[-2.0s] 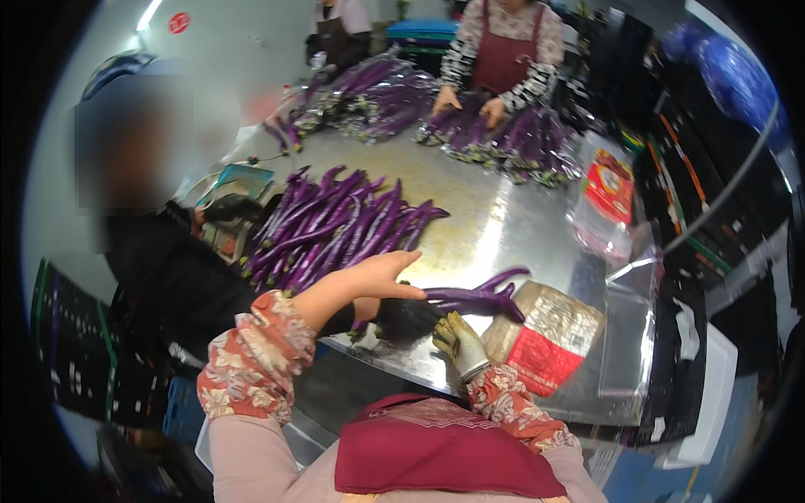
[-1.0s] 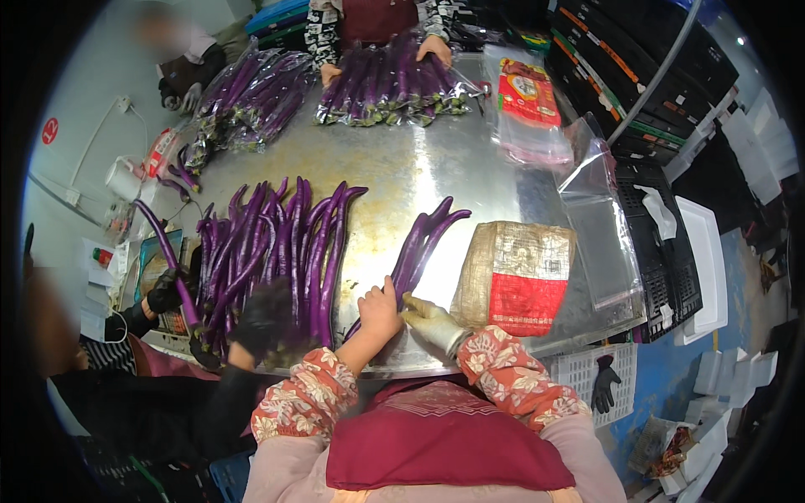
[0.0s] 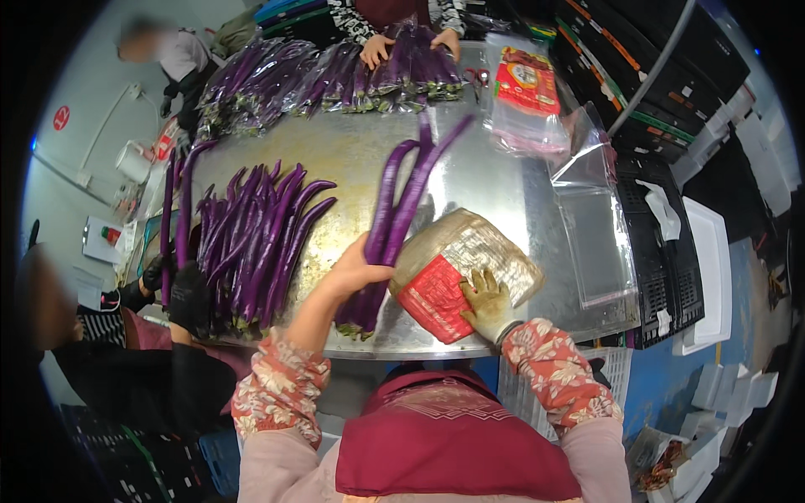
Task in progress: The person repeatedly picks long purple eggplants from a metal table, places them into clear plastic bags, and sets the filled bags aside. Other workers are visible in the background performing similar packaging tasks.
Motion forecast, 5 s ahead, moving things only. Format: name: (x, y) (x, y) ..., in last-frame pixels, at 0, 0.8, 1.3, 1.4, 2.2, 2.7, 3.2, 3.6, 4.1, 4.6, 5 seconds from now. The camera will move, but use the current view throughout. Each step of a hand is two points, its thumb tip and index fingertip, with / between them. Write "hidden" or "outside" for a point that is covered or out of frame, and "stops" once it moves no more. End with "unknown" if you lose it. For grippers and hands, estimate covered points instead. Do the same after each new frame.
bunch of long purple eggplants: (391, 233) (479, 277) (479, 276) (479, 275) (446, 299) (440, 315) (517, 391) (607, 352) (613, 340) (608, 355) (610, 346)
red and tan woven sheet: (465, 274) (447, 269) (453, 270) (451, 270) (437, 295) (429, 314) (511, 375) (618, 328) (623, 314) (616, 336) (617, 329)
clear plastic bag: (594, 233) (594, 233) (594, 233) (594, 233) (594, 233) (594, 233) (594, 233) (594, 233) (587, 228) (611, 222) (606, 223)
left hand: (394, 271)/(391, 239) (470, 294)/(478, 257) (421, 252)/(417, 247) (424, 259)/(422, 255) (423, 294)/(413, 286) (420, 298)/(411, 296) (501, 321)/(492, 322) (581, 281)/(578, 273) (582, 271)/(576, 268) (607, 255)/(605, 252) (590, 256)/(592, 253)
right hand: (460, 311)/(462, 280) (460, 330)/(452, 318) (466, 304)/(456, 298) (462, 299)/(453, 293) (445, 289)/(448, 267) (441, 299)/(450, 295) (493, 360)/(488, 360) (624, 316)/(604, 313) (630, 294)/(609, 290) (611, 326)/(598, 327) (618, 312)/(601, 314)

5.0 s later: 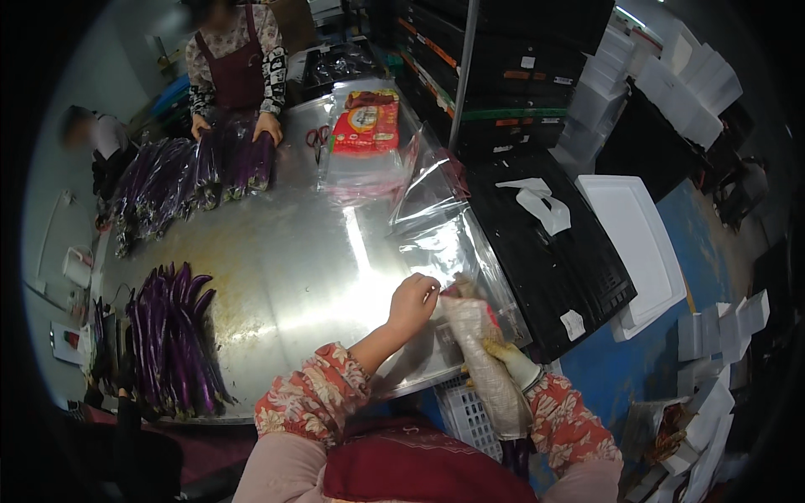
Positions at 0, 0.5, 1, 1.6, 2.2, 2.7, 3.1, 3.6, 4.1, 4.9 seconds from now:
bunch of long purple eggplants: (493, 377) (492, 385) (468, 383) (397, 455) (378, 449) (342, 468) (318, 463) (288, 455) (224, 481) (216, 348)
red and tan woven sheet: (485, 362) (483, 373) (451, 374) (365, 469) (344, 466) (325, 479) (270, 490) (201, 288) (316, 315) (316, 315)
clear plastic bag: (440, 251) (451, 263) (395, 282) (296, 482) (318, 470) (299, 477) (297, 470) (271, 457) (205, 488) (193, 341)
left hand: (437, 291)/(438, 287) (448, 318)/(451, 309) (419, 373)/(422, 366) (331, 486)/(327, 481) (326, 475)/(325, 474) (305, 482)/(304, 481) (303, 479)/(301, 479) (271, 486)/(269, 486) (170, 502)/(171, 500) (70, 315)/(84, 305)
right hand: (487, 342)/(471, 346) (471, 351)/(463, 342) (443, 364)/(436, 345) (330, 461)/(345, 463) (330, 446)/(341, 452) (312, 458)/(324, 460) (290, 500)/(280, 495) (228, 276)/(203, 277) (290, 427)/(246, 378) (72, 241)/(75, 245)

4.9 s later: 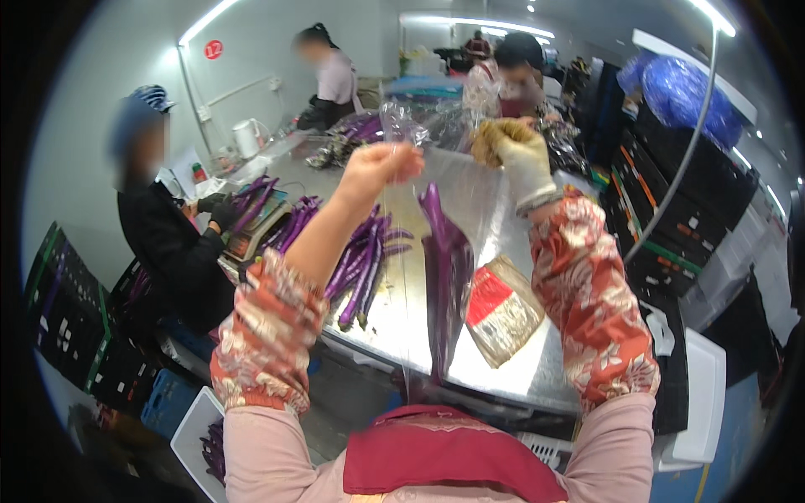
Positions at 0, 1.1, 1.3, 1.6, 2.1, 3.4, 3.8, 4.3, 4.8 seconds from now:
bunch of long purple eggplants: (445, 277) (442, 320) (443, 321) (441, 321) (442, 324) (444, 323) (442, 323) (442, 325) (447, 319)
clear plastic bag: (443, 258) (437, 342) (439, 346) (434, 351) (432, 357) (433, 362) (432, 363) (433, 357) (443, 331)
left hand: (403, 149)/(413, 159) (389, 415)/(392, 390) (399, 428)/(404, 429) (389, 428)/(390, 434) (386, 426)/(385, 429) (305, 430)/(307, 434) (302, 446)/(295, 440) (396, 424)/(416, 409) (410, 359)/(410, 368)
right hand: (484, 126)/(477, 129) (465, 435)/(474, 420) (448, 436)/(448, 433) (450, 441)/(445, 449) (451, 432)/(446, 439) (452, 439)/(451, 454) (471, 446)/(477, 420) (451, 422)/(441, 409) (463, 361)/(457, 377)

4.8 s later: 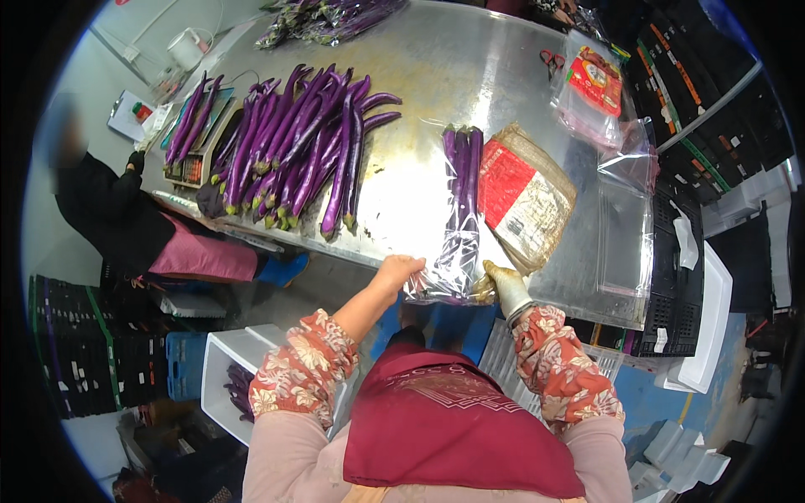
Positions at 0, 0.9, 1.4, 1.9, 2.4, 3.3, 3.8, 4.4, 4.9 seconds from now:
bunch of long purple eggplants: (462, 204) (468, 197) (480, 201) (512, 181) (404, 31) (388, 21) stops
red and tan woven sheet: (525, 197) (525, 197) (525, 197) (520, 198) (522, 192) (487, 204) (492, 213) stops
clear plastic bag: (458, 220) (467, 210) (483, 214) (526, 180) (404, 29) (391, 20) stops
left hand: (422, 261)/(423, 272) (460, 276)/(461, 247) (450, 229)/(462, 221) (459, 175)/(466, 153) (379, 5)/(368, 6) (398, 201)/(401, 201) (442, 258)/(442, 253) (468, 300)/(463, 292) (465, 281)/(462, 272)
right hand: (487, 260)/(480, 280) (457, 262)/(473, 236) (493, 231)/(490, 211) (566, 184)/(532, 178) (517, 236)/(498, 234) (484, 252)/(478, 238) (574, 257)/(572, 250) (490, 260)/(484, 249) (495, 263)/(492, 251)

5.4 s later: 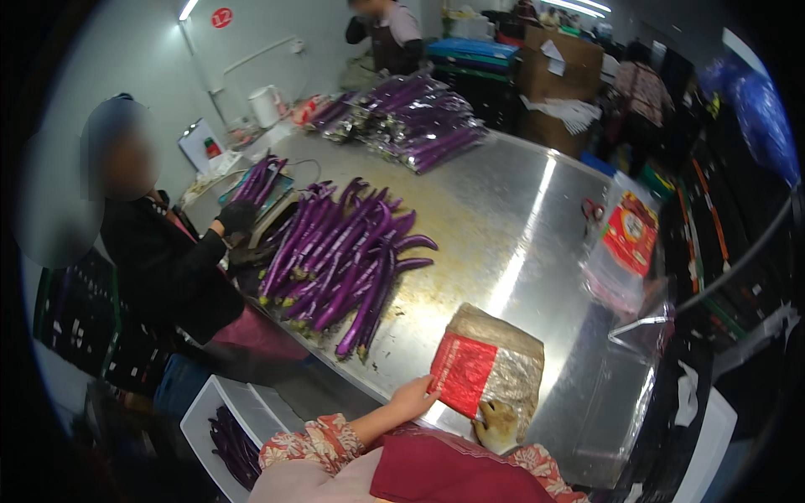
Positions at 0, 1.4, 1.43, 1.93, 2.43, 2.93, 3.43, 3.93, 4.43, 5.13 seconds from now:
pair of long purple eggplants: (372, 306) (391, 278) (392, 274) (337, 236) (330, 244) (313, 237) hidden hidden hidden hidden
bunch of long purple eggplants: (255, 186) (255, 186) (255, 186) (255, 186) (255, 186) (255, 186) (345, 260) (514, 359) (496, 320) (516, 388)
left hand: (440, 394)/(435, 386) (391, 327)/(374, 294) (392, 327)/(375, 294) (333, 277)/(320, 242) (327, 269)/(320, 253) (283, 214)/(272, 193) (299, 276)/(312, 238) (482, 368)/(501, 345) (514, 328)/(516, 317) (510, 412)/(549, 392)
right hand: (474, 423)/(482, 406) (489, 415)/(494, 409) (490, 415)/(494, 409) (492, 414)/(498, 409) (494, 416)/(501, 410) (442, 380)/(447, 369) (336, 314)/(339, 296) (500, 369)/(492, 362) (500, 412)/(504, 404) (453, 418)/(460, 401)

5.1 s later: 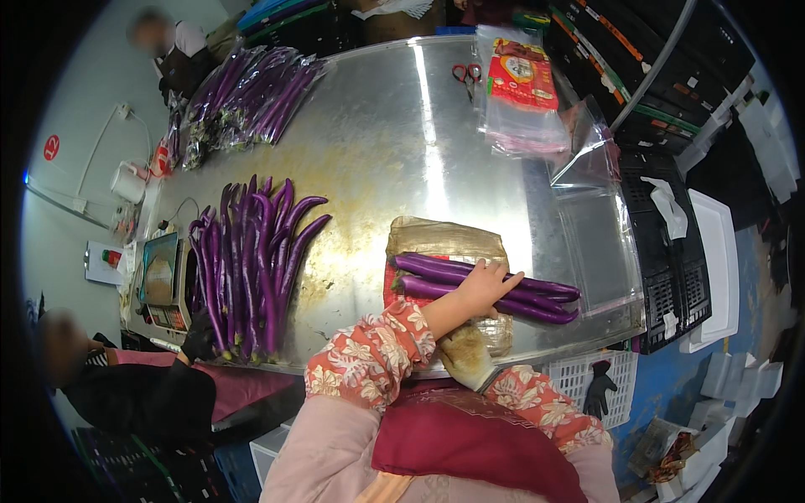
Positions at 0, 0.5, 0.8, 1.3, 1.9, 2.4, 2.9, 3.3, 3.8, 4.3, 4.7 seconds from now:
red and tan woven sheet: (447, 279) (447, 281) (448, 283) (452, 284) (448, 282) (443, 282) (439, 280) (435, 275) (434, 279) (423, 284) (341, 305)
long purple eggplant with hooked tip: (484, 269) (487, 261) (488, 261) (495, 262) (493, 261) (483, 219) (263, 212) (202, 259) (199, 272) (233, 265) (248, 255)
left hand: (495, 313)/(520, 273) (398, 217)/(390, 210) (407, 247)/(406, 237) (431, 231)/(429, 217) (428, 281)/(426, 262) (397, 278)/(396, 261) (277, 274)/(277, 274) (232, 302)/(235, 304) (237, 325)/(240, 325) (257, 339)/(256, 334) (271, 343)/(265, 332)
right hand: (444, 350)/(439, 331) (448, 336)/(440, 327) (449, 336)/(441, 327) (448, 339)/(441, 328) (446, 341)/(441, 329) (447, 339)/(443, 326) (456, 335)/(453, 324) (459, 328)/(457, 318) (454, 332)/(453, 321) (446, 337)/(451, 315) (269, 320)/(270, 312)

